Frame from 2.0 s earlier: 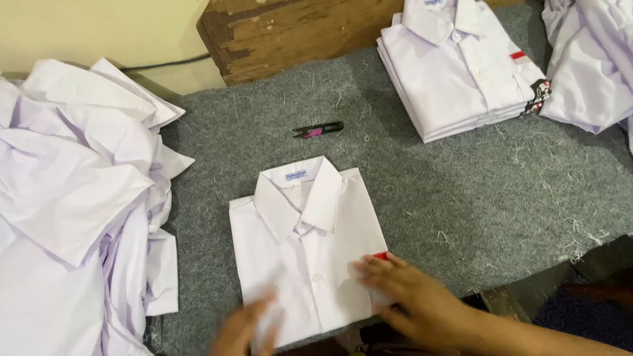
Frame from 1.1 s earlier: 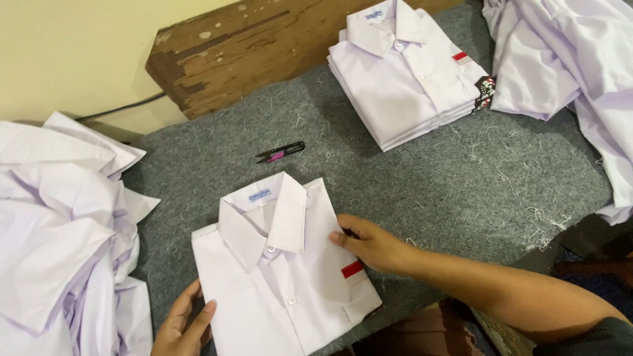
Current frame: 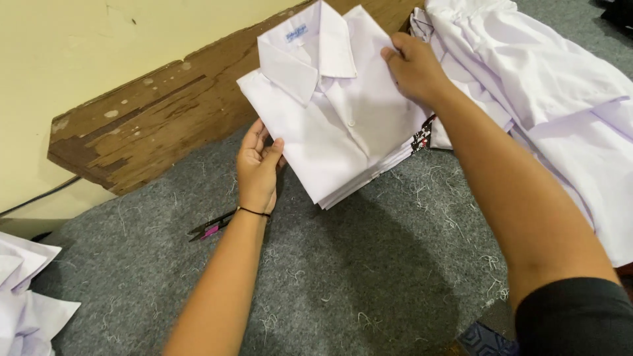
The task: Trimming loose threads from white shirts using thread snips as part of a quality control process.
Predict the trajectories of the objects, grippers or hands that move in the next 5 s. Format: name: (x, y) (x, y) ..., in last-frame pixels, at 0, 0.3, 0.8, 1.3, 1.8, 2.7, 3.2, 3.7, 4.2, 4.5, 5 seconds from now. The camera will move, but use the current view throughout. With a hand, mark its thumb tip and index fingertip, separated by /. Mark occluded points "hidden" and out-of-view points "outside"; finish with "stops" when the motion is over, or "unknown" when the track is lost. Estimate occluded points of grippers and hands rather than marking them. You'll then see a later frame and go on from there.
folded white shirt: (336, 111) (334, 118) (333, 121) (328, 125) stops
left hand: (280, 138)/(265, 117) (284, 145)/(272, 126) (286, 154)/(266, 137) (316, 102)/(292, 78) (319, 115)/(284, 95) (337, 165)/(301, 125) (326, 106)/(290, 85) (353, 171)/(317, 130) (302, 266)/(274, 223) outside/(227, 347) outside
right hand: (387, 48)/(403, 61) (382, 69)/(385, 75) (380, 76)/(384, 67) (321, 92)/(318, 68) (321, 99)/(322, 75) (354, 126)/(348, 90) (321, 91)/(319, 71) (339, 151)/(335, 112) (356, 186)/(362, 146) outside/(263, 322) outside/(229, 349)

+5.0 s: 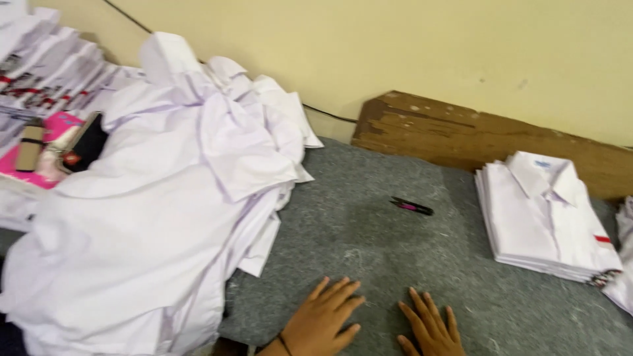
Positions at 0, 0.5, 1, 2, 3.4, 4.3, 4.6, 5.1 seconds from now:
unbuttoned white shirt: (148, 203) (148, 203) (148, 203) (215, 229) (215, 196) outside outside outside
left hand: (360, 326)/(365, 300) (316, 281)/(327, 266) (195, 188)/(185, 164) (233, 148)/(222, 147) (323, 168)/(326, 148) outside outside (442, 308)/(446, 315)
right hand: (398, 337)/(400, 301) (357, 312)/(349, 300) (258, 218)/(252, 192) (278, 212)/(273, 216) (306, 122)/(299, 121) outside/(606, 236) outside outside

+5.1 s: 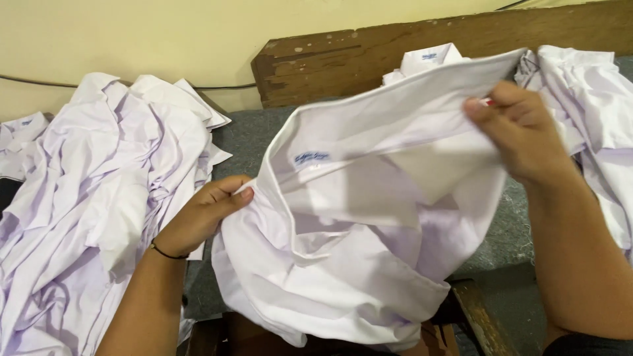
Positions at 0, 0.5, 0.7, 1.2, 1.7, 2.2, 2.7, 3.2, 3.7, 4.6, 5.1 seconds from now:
unbuttoned white shirt: (356, 222) (322, 251) (322, 248) (312, 243) (303, 315) (325, 255) (336, 252) stops
left hand: (251, 191)/(267, 197) (284, 171)/(272, 125) (271, 145)/(272, 144) (202, 135)/(199, 149) (119, 267)/(120, 273) (195, 180)/(184, 182) (233, 187)/(223, 191) (315, 165)/(310, 156) (310, 176)/(299, 157) (269, 203)/(273, 184) (197, 238)/(181, 228)
right hand: (468, 106)/(494, 131) (299, 154)/(292, 161) (303, 161)/(299, 160) (395, 230)/(395, 227) (533, 266)/(540, 266) (472, 154)/(473, 155) (443, 162)/(445, 164) (351, 182)/(342, 174) (351, 175)/(350, 158) (470, 190)/(476, 198) (480, 213)/(481, 223)

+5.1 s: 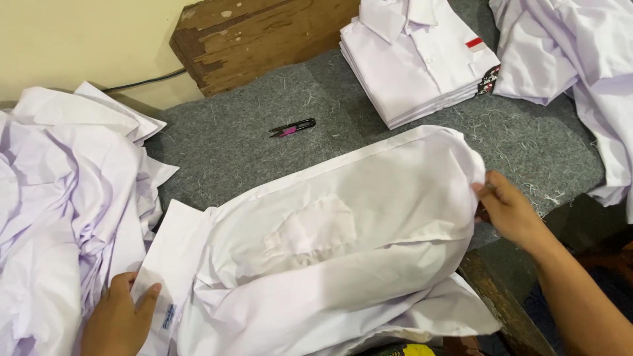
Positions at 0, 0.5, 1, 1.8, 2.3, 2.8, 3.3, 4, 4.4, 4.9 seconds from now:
left hand: (153, 287)/(133, 277) (128, 290)/(116, 286) (239, 322)/(222, 281) (259, 308)/(266, 312) (342, 259)/(316, 210) (338, 265)/(319, 216) (336, 284)/(322, 230) (333, 284)/(316, 230) (304, 220)/(287, 189) (270, 216)/(260, 192)
right hand: (476, 185)/(478, 196) (504, 145)/(507, 156) (499, 165)/(518, 187) (497, 171)/(510, 168) (320, 228)/(307, 198) (424, 166)/(421, 138) (433, 128)/(443, 136) (441, 117)/(454, 114) (329, 225)/(324, 197) (392, 181)/(392, 149)

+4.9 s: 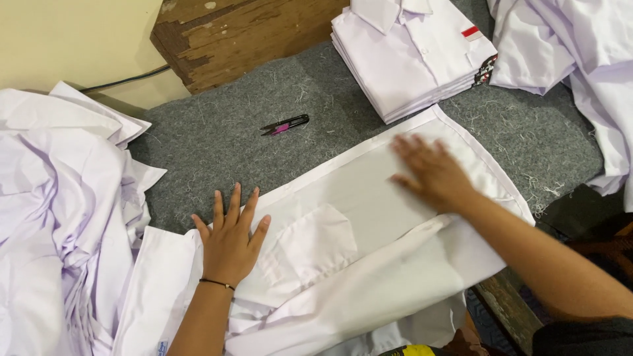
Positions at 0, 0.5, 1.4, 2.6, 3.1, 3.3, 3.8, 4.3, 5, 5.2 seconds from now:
black and pink thread snips: (285, 125) (285, 125) (285, 125) (285, 125) (285, 125) (285, 125) (284, 125) (315, 152) (313, 172) (313, 172)
left hand: (268, 218)/(256, 193) (292, 234)/(270, 202) (257, 263)/(231, 233) (243, 266)/(200, 240) (255, 244)/(221, 212) (269, 197)/(270, 178) (270, 177)/(277, 169) (279, 183)/(283, 180) (280, 179)/(280, 182) (280, 178)/(280, 181)
right hand: (394, 177)/(392, 143) (360, 183)/(356, 162) (420, 156)/(425, 127) (400, 159)/(400, 125) (371, 138)/(362, 124) (297, 137)/(287, 121) (288, 126)/(286, 121) (310, 150)/(297, 143) (303, 173)/(301, 164) (303, 173)/(302, 163)

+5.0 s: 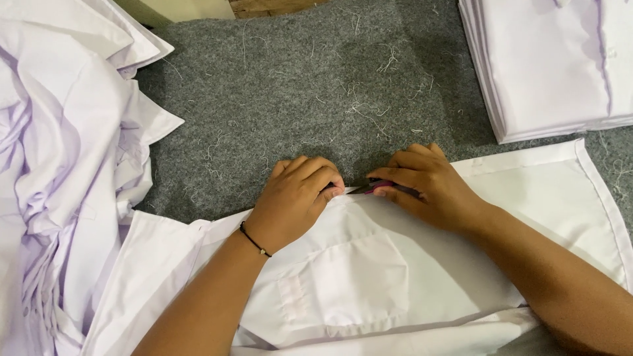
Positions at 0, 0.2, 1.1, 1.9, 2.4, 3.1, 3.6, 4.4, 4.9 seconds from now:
black and pink thread snips: (381, 186) (381, 187) (374, 190) (388, 162) (372, 203) (367, 208) stops
left hand: (338, 189)/(336, 191) (338, 187)/(336, 189) (337, 187)/(334, 191) (333, 205)/(333, 182) (337, 211)/(338, 198) (337, 210)/(337, 200) (336, 211)/(338, 199) (338, 209)/(338, 200) (334, 192)/(339, 201)
right hand: (374, 194)/(373, 176) (374, 193)/(375, 176) (370, 196)/(370, 180) (391, 161)/(378, 150) (383, 203)/(367, 200) (385, 203)/(380, 220) (385, 202)/(380, 221) (383, 202)/(381, 222) (380, 197)/(372, 215)

